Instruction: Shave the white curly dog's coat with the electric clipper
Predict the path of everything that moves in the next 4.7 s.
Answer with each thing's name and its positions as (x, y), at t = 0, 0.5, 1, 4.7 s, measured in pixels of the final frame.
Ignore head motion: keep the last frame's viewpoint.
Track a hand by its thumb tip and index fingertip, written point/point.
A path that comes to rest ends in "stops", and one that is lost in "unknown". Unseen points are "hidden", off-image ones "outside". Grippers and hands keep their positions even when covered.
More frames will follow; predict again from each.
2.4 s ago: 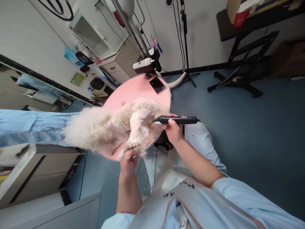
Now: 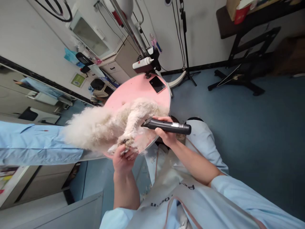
black electric clipper: (167, 127) (158, 134) (149, 130) (129, 136)
white curly dog: (117, 126) (115, 126) (115, 125) (103, 134)
left hand: (128, 143)/(129, 149) (129, 143)/(132, 147) (129, 140)/(133, 146) (166, 146)/(172, 140)
right hand: (151, 128)/(153, 120) (144, 135)/(148, 125) (141, 134)/(144, 123) (134, 144)/(136, 133)

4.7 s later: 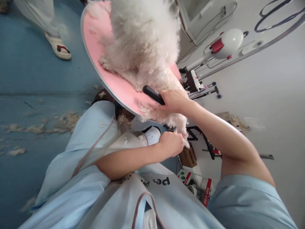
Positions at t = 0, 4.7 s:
black electric clipper: (157, 97) (161, 150)
white curly dog: (149, 57) (155, 52)
left hand: (181, 142)/(178, 141) (188, 125)/(185, 126)
right hand: (153, 108)/(161, 104) (158, 139)/(162, 136)

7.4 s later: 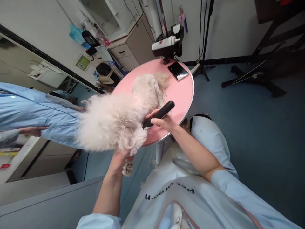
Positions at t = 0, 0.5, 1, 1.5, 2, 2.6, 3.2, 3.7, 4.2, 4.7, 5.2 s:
black electric clipper: (159, 114) (155, 120) (165, 114) (158, 116) (163, 124) (159, 130) (156, 122) (154, 114) (153, 121) (154, 125) (153, 128)
white curly dog: hidden (123, 112) (127, 115) (130, 116) (130, 117) (126, 115) (120, 115) (120, 116) (123, 113) (125, 113) (126, 114)
right hand: (148, 123)/(149, 118) (148, 129)/(149, 122) (159, 112)/(159, 109) (152, 113)/(158, 119) (160, 120)/(161, 127) (158, 126)/(155, 131) (153, 124)/(152, 125) (145, 119)/(148, 113) (146, 125)/(148, 119) (150, 122)/(148, 125) (151, 122)/(148, 127)

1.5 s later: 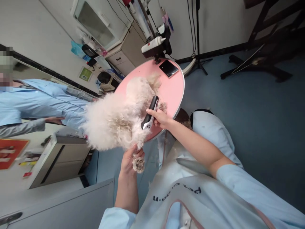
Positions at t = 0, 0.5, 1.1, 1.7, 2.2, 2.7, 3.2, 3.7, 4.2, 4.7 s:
black electric clipper: (151, 113) (155, 119) (151, 125) (148, 118) (145, 111) (145, 118) (147, 121) (146, 124) (148, 125) (149, 128)
white curly dog: (124, 114) (123, 115) (120, 114) (114, 115) (113, 115) (116, 112) (117, 112) (118, 112) (115, 114) (114, 114)
left hand: (138, 144)/(135, 148) (141, 144)/(139, 149) (139, 145)/(137, 153) (133, 148)/(131, 152) (118, 157)/(112, 168) (119, 157)/(113, 170) (121, 158)/(115, 170) (122, 156)/(116, 168) (127, 156)/(128, 155) (128, 159)/(129, 160)
right hand: (144, 110)/(151, 116) (150, 115)/(154, 123) (148, 121)/(149, 127) (145, 119)/(145, 122) (137, 116)/(140, 110) (138, 122)/(140, 116) (143, 119)/(142, 122) (143, 118)/(142, 124) (144, 122)/(143, 127) (142, 133)/(143, 126)

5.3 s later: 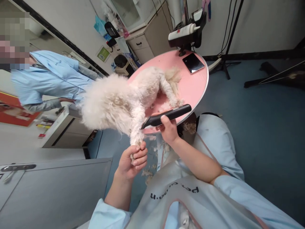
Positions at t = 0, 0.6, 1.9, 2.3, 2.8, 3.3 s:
black electric clipper: (167, 116) (155, 127) (150, 134) (141, 131) (141, 121) (140, 121)
white curly dog: (128, 100) (126, 100) (125, 98) (121, 97) (115, 93) (113, 93)
left hand: (140, 149)/(139, 150) (123, 148)/(121, 153) (100, 134)/(110, 146) (89, 140)/(98, 154) (81, 145)/(83, 151) (69, 138)/(83, 150)
right hand: (159, 118)/(157, 118) (145, 134)/(146, 123) (136, 134)/(142, 124) (129, 128)/(132, 118) (132, 120)/(134, 113) (131, 123)/(136, 113)

